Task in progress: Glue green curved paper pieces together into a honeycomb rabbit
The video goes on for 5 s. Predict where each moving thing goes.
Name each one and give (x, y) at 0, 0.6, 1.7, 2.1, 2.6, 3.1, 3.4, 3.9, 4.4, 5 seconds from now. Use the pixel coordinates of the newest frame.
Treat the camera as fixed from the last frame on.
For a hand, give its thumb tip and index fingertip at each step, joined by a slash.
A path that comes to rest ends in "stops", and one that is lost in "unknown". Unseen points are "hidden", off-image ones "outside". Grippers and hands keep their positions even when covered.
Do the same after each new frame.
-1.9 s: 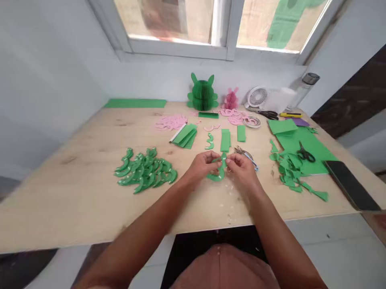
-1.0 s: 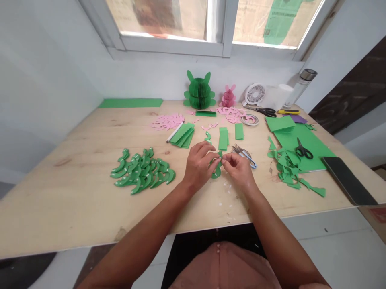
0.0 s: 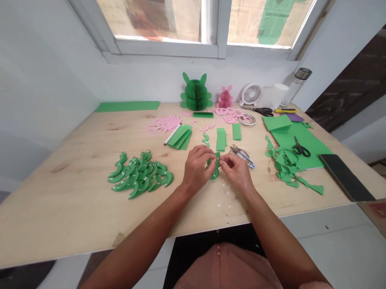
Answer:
left hand: (215, 159)/(217, 161) (216, 160)/(219, 163) (214, 159)/(216, 161) (215, 159)/(216, 161) (218, 159)/(212, 147) (216, 159)/(211, 149) (217, 160)/(212, 150) (217, 159)/(211, 149) (219, 161)/(214, 152) (218, 160)/(215, 161)

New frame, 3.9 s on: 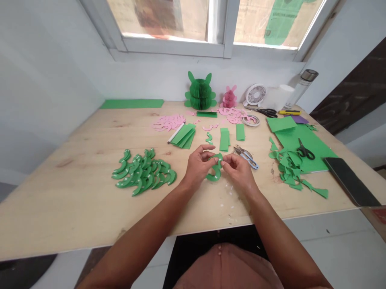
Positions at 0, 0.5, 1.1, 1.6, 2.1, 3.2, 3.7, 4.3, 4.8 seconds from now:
left hand: (221, 159)/(215, 149) (223, 161)/(219, 152) (222, 160)/(219, 161) stops

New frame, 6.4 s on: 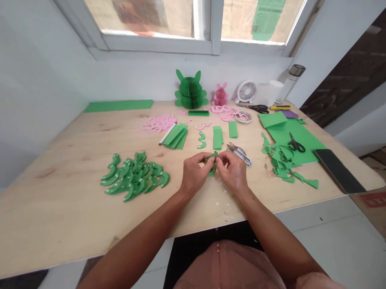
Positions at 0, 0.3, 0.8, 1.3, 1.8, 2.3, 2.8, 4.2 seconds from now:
green curved paper cutout: (213, 164) (213, 165) (213, 165) (211, 166) (212, 165) (214, 166) (213, 164) (205, 153)
left hand: (214, 160)/(216, 159) (215, 160)/(217, 159) (218, 159)/(216, 160) (216, 158)/(213, 160) (217, 158)/(216, 159) (218, 159)/(217, 160) (215, 157)/(213, 159) (209, 155)/(209, 155)

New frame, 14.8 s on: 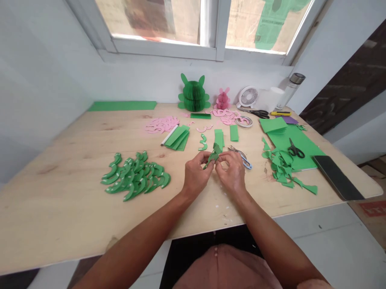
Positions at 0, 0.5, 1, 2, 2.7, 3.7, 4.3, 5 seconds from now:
green curved paper cutout: (214, 154) (213, 154) (209, 152) (206, 154) (206, 153) (211, 147) stops

